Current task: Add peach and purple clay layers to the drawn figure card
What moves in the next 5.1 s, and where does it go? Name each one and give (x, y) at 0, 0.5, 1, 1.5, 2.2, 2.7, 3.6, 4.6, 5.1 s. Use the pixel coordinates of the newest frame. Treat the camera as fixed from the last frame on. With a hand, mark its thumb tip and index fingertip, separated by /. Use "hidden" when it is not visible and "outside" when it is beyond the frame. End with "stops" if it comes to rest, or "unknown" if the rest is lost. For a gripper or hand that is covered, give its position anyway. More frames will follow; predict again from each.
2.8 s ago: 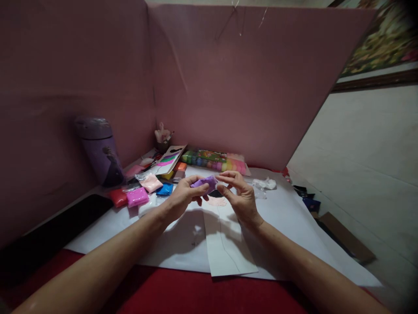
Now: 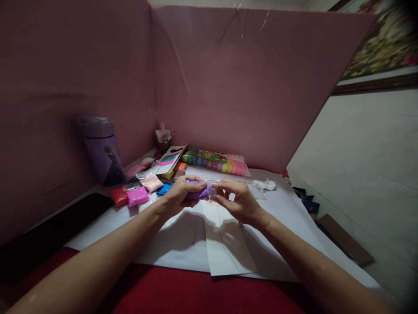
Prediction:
right hand: (214, 196)/(207, 189) (210, 197)/(213, 195) (212, 195)/(206, 187) (212, 196)/(208, 196) (209, 196)/(212, 195) (209, 196)/(208, 194) (213, 187)/(214, 188) (212, 190)/(213, 191) (216, 186)/(219, 192)

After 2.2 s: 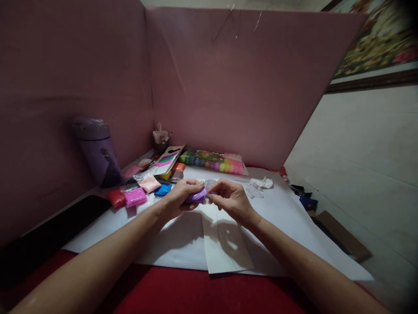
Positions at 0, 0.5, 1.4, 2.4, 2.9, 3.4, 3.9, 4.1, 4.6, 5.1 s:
purple clay packet: (197, 195) (197, 193) (196, 192) (196, 191) (195, 189) (194, 188) (192, 186) (191, 186) (192, 185) (198, 188)
left hand: (210, 185)/(200, 192) (209, 181)/(197, 190) (207, 181)/(198, 188) (206, 179)/(196, 187) (205, 178)/(195, 186) (203, 176)/(194, 184) (199, 173)/(191, 182) (199, 173)/(191, 181) (201, 173)/(194, 179) (207, 183)/(205, 182)
right hand: (205, 195)/(208, 195) (206, 195)/(205, 194) (209, 187)/(211, 187) (209, 189)/(210, 190) (212, 185)/(216, 191) (211, 184)/(212, 183) (210, 185)/(213, 185) (211, 183)/(211, 186) (213, 180)/(211, 188) (211, 185)/(215, 193)

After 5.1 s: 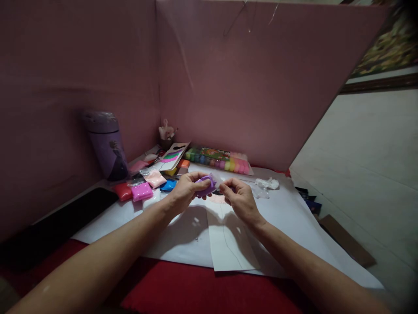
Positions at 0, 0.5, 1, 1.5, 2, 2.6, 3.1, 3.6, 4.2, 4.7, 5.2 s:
left hand: (216, 181)/(212, 179) (215, 182)/(211, 180) (217, 185)/(213, 183) (217, 186)/(213, 185) (217, 186)/(213, 184) (217, 185)/(213, 186) (220, 188)/(213, 187) (221, 190)/(213, 189) (218, 185)/(210, 185) stops
right hand: (219, 183)/(222, 191) (221, 182)/(221, 181) (216, 188)/(221, 186) (216, 191)/(219, 190) (219, 191)/(219, 187) (218, 192)/(217, 187) (218, 191)/(217, 185) (217, 187)/(220, 188) (225, 179)/(228, 174) (221, 184)/(220, 182) (217, 188)/(220, 190)

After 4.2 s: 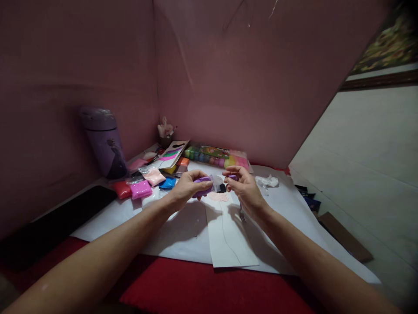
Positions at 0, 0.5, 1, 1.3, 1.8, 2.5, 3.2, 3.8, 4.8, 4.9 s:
purple clay packet: (204, 186) (204, 187) (204, 187) (205, 189) (203, 190) (204, 192) (205, 191) (205, 193) (206, 197) (206, 197)
left hand: (217, 183)/(209, 183) (217, 184)/(211, 184) (216, 181)/(209, 181) (217, 182)/(211, 181) (215, 183)/(209, 183) (218, 183)/(213, 184) (218, 187)/(211, 188) (216, 192)/(211, 190) (218, 199)/(214, 196) (218, 199)/(214, 196)
right hand: (224, 176)/(227, 171) (220, 181)/(219, 179) (216, 185)/(219, 188) (217, 184)/(219, 188) (215, 185)/(216, 190) (217, 184)/(218, 190) (215, 185)/(216, 190) stops

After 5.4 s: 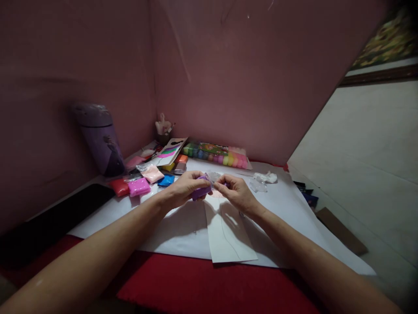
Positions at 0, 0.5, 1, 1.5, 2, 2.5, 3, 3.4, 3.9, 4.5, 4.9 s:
purple clay packet: (202, 188) (203, 190) (201, 186) (190, 169) (182, 166) (198, 186) (190, 179) (187, 179) (184, 180) stops
small purple clay piece: hidden hidden hidden (222, 177) (234, 174) (232, 177) (229, 176) (233, 177) (243, 174) (237, 174) (245, 157)
left hand: (215, 182)/(209, 184) (215, 185)/(210, 186) (213, 179)/(207, 182) (202, 172)/(195, 168) (187, 168)/(184, 164) (197, 177)/(200, 169) (192, 179)/(189, 173) (200, 182)/(205, 180) (227, 223)/(225, 233) (242, 251)/(243, 225) (242, 250)/(246, 222)
right hand: (214, 183)/(218, 189) (213, 185)/(216, 191) (214, 184)/(218, 189) (221, 178)/(220, 175) (229, 173)/(229, 171) (225, 177)/(226, 179) (227, 177)/(227, 170) (227, 177)/(231, 177) (236, 169)/(239, 173) (230, 170)/(230, 171) (240, 148)/(240, 162)

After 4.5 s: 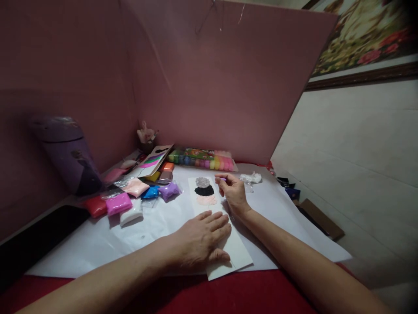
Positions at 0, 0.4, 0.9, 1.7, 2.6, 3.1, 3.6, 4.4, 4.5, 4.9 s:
small purple clay piece: (223, 180) (229, 162) (225, 186) (216, 200) (210, 202) (208, 195) stops
left hand: (233, 261)/(233, 232) (232, 260)/(235, 229) (218, 210)/(219, 210) (228, 203)/(217, 208) (215, 198)/(212, 206) (206, 191)/(202, 195) (215, 198)/(213, 200) (213, 196)/(207, 201) (209, 192)/(203, 197) (213, 199)/(211, 194)
right hand: (216, 177)/(216, 177) (223, 154)/(225, 167) (223, 185)/(223, 187) (217, 200)/(216, 201) (212, 206)/(207, 202) (217, 197)/(217, 199) (214, 201)/(210, 198) (216, 199)/(215, 201) (218, 196)/(219, 198) (212, 201)/(213, 196)

